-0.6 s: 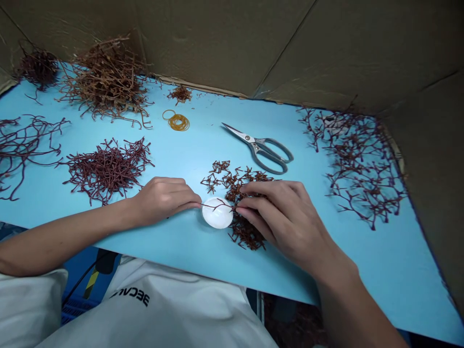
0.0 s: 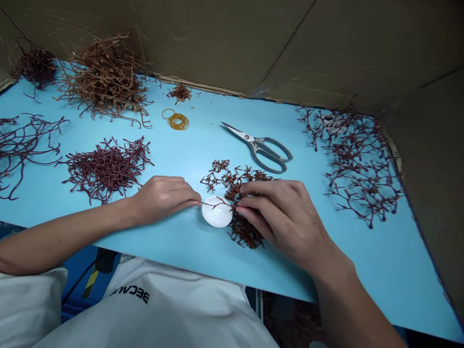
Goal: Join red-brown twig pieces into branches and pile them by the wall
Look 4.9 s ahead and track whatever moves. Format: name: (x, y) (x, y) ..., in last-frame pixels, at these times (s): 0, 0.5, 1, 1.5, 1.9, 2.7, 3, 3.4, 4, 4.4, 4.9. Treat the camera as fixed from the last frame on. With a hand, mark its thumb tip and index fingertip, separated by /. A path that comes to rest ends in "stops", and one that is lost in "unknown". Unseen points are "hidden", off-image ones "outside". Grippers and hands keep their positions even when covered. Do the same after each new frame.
thin forked red-brown twig branch: (218, 205) (219, 204) (219, 205) (219, 206) (221, 206) (219, 206) (219, 208) (219, 202) (271, 171) (272, 146) (258, 160)
left hand: (200, 204)/(200, 204) (199, 198)/(201, 200) (199, 205)/(201, 204) (195, 205)/(200, 206) (196, 205)/(198, 206) (196, 205)/(201, 204) (194, 206)/(201, 204) (196, 194)/(201, 193) (202, 177)/(207, 170) (203, 180)/(201, 183) (202, 179)/(204, 175)
right hand: (241, 205)/(243, 206) (240, 209)/(243, 208) (241, 206)/(241, 207) (240, 208)/(239, 209) (238, 210)/(238, 211) (236, 209)/(240, 212) (237, 210)/(241, 213) (237, 212)/(237, 211) (269, 182)/(265, 190) (267, 167)/(257, 180) (261, 175)/(257, 186)

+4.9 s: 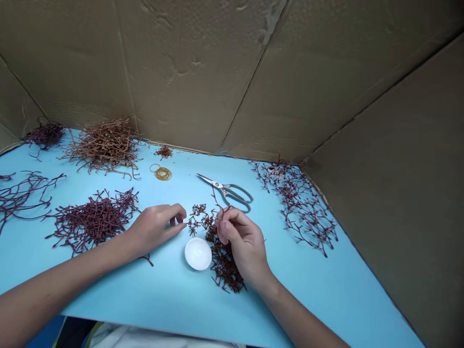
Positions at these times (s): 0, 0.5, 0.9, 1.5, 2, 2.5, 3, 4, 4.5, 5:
thin forked red-brown twig branch: (218, 206) (226, 204) (229, 197) (229, 198) (205, 213) (201, 217) (198, 219) (195, 222) (195, 221) (203, 217)
tiny red-brown twig sprig: hidden hidden hidden (191, 224) (196, 225) (196, 229) (196, 232) (197, 235) (197, 235) hidden
left hand: (182, 223)/(184, 219) (180, 222)/(185, 225) (181, 221)/(182, 224) (186, 222)/(188, 223) (197, 227)/(192, 223) (197, 231)/(194, 225) (196, 231)/(193, 227) (196, 237)/(196, 234) (195, 237)/(197, 235) (192, 235)/(186, 224)
right hand: (221, 218)/(222, 226) (229, 214)/(228, 223) (233, 208)/(231, 218) (231, 213)/(230, 223) (211, 226)/(212, 238) (205, 228)/(206, 239) (203, 230)/(206, 239) (202, 232)/(204, 241) (200, 233)/(202, 241) (208, 230)/(208, 238)

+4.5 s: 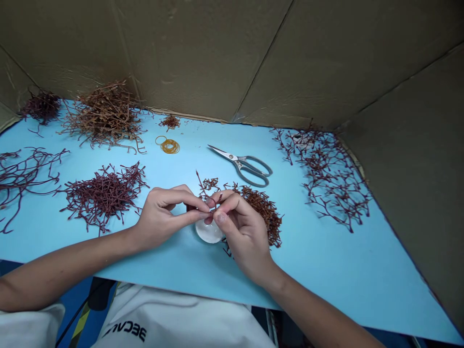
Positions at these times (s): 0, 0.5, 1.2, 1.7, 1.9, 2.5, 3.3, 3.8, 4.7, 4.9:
thin forked red-brown twig branch: (209, 197) (218, 192) (209, 198) (209, 198) (209, 199) (208, 202) (223, 199) stops
left hand: (209, 214)/(211, 212) (206, 211)/(198, 199) (191, 193)/(193, 193) (191, 195)/(193, 196) (191, 196)/(193, 197) (193, 200)/(196, 202) (197, 199)/(201, 199) (193, 197)/(198, 198) (192, 195)/(202, 194) (193, 194)/(203, 195)
right hand: (215, 210)/(217, 218) (224, 206)/(224, 215) (219, 203)/(223, 206) (218, 203)/(224, 204) (213, 206)/(214, 202) (210, 208)/(214, 213) (224, 197)/(227, 207) stops

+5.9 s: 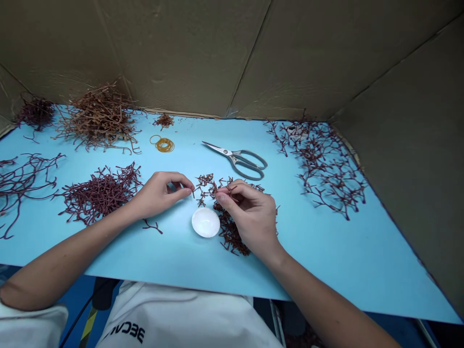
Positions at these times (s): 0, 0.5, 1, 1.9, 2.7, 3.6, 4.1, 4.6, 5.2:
thin forked red-brown twig branch: (216, 193) (217, 194) (215, 197) (212, 199) (211, 204) (207, 203) (214, 200) (212, 198) (211, 202)
tiny red-brown twig sprig: (194, 191) (192, 197) (200, 199) (204, 202) (205, 208) (203, 207) hidden hidden hidden
left hand: (192, 190)/(194, 192) (195, 189)/(192, 187) (201, 196)/(197, 191) (206, 203)/(200, 200) (209, 210)/(204, 204) (206, 210)/(202, 206) (194, 193)/(195, 185) (193, 201)/(193, 201) (194, 187)/(193, 188)
right hand: (216, 191)/(219, 200) (217, 192)/(222, 203) (214, 197)/(223, 210) (211, 200)/(218, 211) (210, 204)/(215, 213) (206, 205)/(207, 208) (216, 197)/(217, 196) (215, 197)/(214, 197) (214, 200)/(212, 198)

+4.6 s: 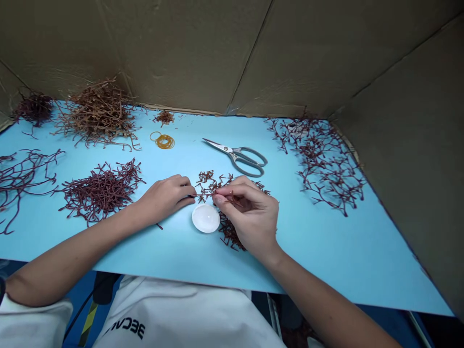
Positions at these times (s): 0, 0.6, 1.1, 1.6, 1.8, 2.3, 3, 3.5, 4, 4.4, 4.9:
thin forked red-brown twig branch: (213, 194) (211, 198) (210, 196) (209, 201) (207, 205) (205, 202) (204, 203) (204, 203) (204, 204) (203, 207) (203, 211)
tiny red-brown twig sprig: hidden (194, 186) (191, 179) (191, 181) (194, 184) (202, 198) (202, 200) (202, 200) (202, 201) (201, 205) (201, 210)
left hand: (194, 198)/(194, 198) (194, 183)/(194, 185) (192, 183)/(194, 175) (194, 182)/(192, 180) (197, 184)/(196, 182) (205, 200)/(203, 195) (208, 203)/(200, 196) (207, 199)/(200, 195) (204, 201)/(205, 196) (203, 205)/(206, 207) (202, 211)/(208, 211)
right hand: (216, 194)/(215, 193) (215, 196)/(213, 194) (215, 195)/(212, 194) (214, 198)/(211, 197) (211, 201)/(210, 202) (208, 202)/(209, 206) (207, 204)/(209, 207) (206, 204)/(208, 208) (206, 204)/(208, 209) (204, 208)/(205, 213) (201, 211)/(203, 215)

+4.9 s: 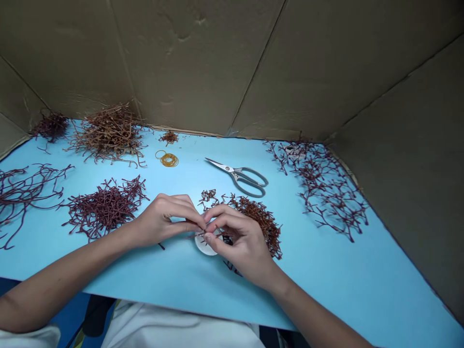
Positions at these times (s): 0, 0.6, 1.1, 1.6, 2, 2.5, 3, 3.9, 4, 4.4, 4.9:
thin forked red-brown twig branch: (205, 232) (204, 233) (209, 212) (205, 210) (207, 217) (210, 222) (227, 207) (218, 211) (219, 211) (214, 215) (210, 223)
tiny red-brown twig sprig: hidden hidden hidden hidden hidden hidden (203, 202) (201, 203) (203, 203) (206, 213) (207, 217)
left hand: (204, 232)/(210, 232) (204, 231)/(210, 230) (195, 201)/(197, 207) (192, 199)/(193, 205) (196, 221)/(200, 218) (203, 226)/(207, 226) (197, 207)/(206, 198) (199, 202)/(199, 200) (200, 201)/(199, 201) (208, 214)/(203, 210) (213, 216)/(208, 213)
right hand: (204, 232)/(205, 237) (204, 228)/(206, 235) (218, 213)/(217, 217) (215, 218)/(215, 207) (217, 220)/(215, 216) (215, 218)/(214, 222) (232, 203)/(232, 206) (227, 207)/(227, 211) (226, 208)/(226, 213) (221, 213)/(220, 217) (213, 219)/(214, 225)

